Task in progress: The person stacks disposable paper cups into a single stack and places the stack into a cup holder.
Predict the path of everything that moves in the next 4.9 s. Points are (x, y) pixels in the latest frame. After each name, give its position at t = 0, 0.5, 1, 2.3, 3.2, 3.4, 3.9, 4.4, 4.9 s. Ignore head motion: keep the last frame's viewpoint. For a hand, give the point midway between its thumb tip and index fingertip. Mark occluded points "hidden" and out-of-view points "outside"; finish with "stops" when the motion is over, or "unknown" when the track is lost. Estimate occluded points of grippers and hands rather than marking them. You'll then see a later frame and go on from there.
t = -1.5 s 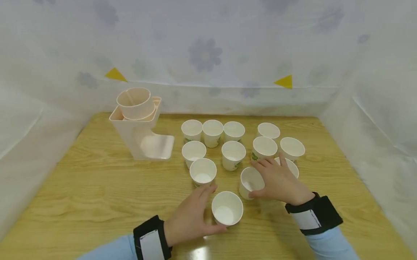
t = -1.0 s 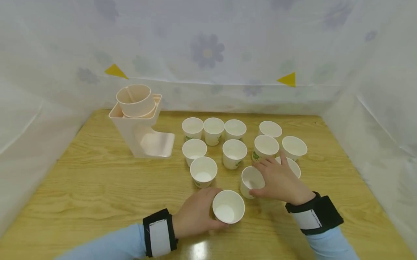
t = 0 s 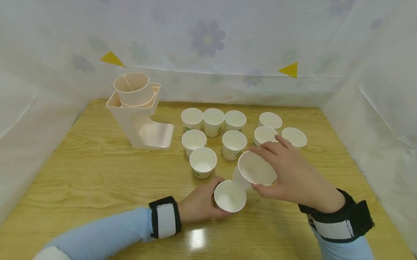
white paper cup: (253, 170) (238, 187) (237, 190) (230, 196) (230, 196) (230, 194) (231, 194) (233, 193) (234, 191)
white paper cup: (284, 161) (284, 161) (284, 161) (284, 161) (284, 161) (284, 161) (284, 161) (274, 163) (276, 163)
right hand: (252, 167) (238, 184) (238, 187) (229, 195) (229, 197) (231, 193) (272, 152) (277, 154) (280, 157)

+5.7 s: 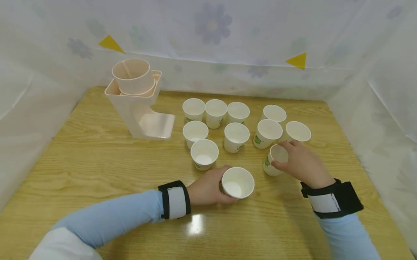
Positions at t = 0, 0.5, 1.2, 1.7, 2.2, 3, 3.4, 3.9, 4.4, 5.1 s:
white paper cup: (277, 160) (271, 156) (257, 170) (247, 176) (241, 178) stops
white paper cup: (297, 133) (297, 133) (297, 133) (297, 133) (297, 133) (297, 133) (297, 133) (297, 133) (297, 133) (288, 134)
right hand: (277, 154) (270, 152) (253, 170) (245, 174) (238, 179) (234, 183) (234, 183) (266, 138) (292, 122) (294, 126)

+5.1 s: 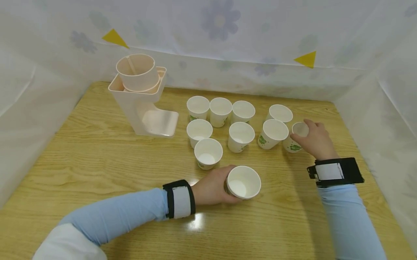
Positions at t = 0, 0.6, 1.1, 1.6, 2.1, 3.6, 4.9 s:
white paper cup: (297, 136) (314, 127) (288, 158) (255, 172) (252, 175) (241, 181) (243, 179)
right hand: (301, 127) (311, 119) (279, 150) (251, 168) (248, 174) (240, 185) (273, 129)

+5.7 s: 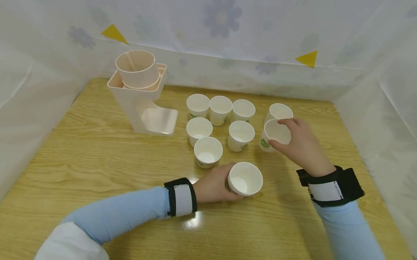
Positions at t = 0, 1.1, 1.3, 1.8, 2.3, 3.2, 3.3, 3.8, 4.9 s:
white paper cup: (275, 135) (261, 166) (258, 169) (254, 173) (251, 175) (246, 178) stops
right hand: (277, 133) (258, 168) (257, 171) (254, 173) (251, 174) (246, 180) (246, 181) (245, 169) (280, 112)

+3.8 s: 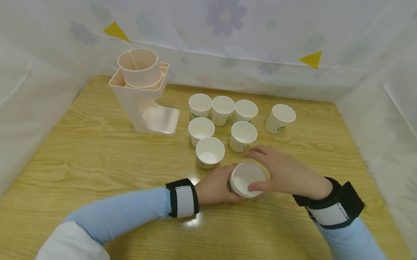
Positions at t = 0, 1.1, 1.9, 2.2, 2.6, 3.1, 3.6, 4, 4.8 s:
white paper cup: (281, 118) (278, 118) (289, 118) (294, 119) (271, 155) (264, 166) (258, 172) (252, 177) (249, 179)
right hand: (247, 170) (283, 112) (294, 111) (298, 114) (274, 155) (266, 166) (260, 170) (254, 175) (251, 179)

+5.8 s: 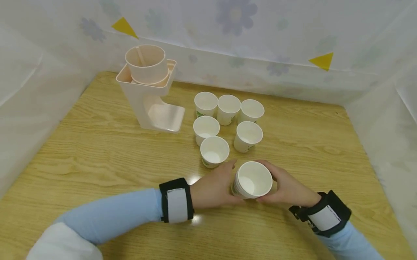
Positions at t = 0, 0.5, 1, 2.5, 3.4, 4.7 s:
white paper cup: (214, 152) (214, 152) (217, 151) (230, 144) (262, 172) (262, 173)
left hand: (243, 180) (220, 157) (218, 153) (231, 147) (264, 171) (262, 176)

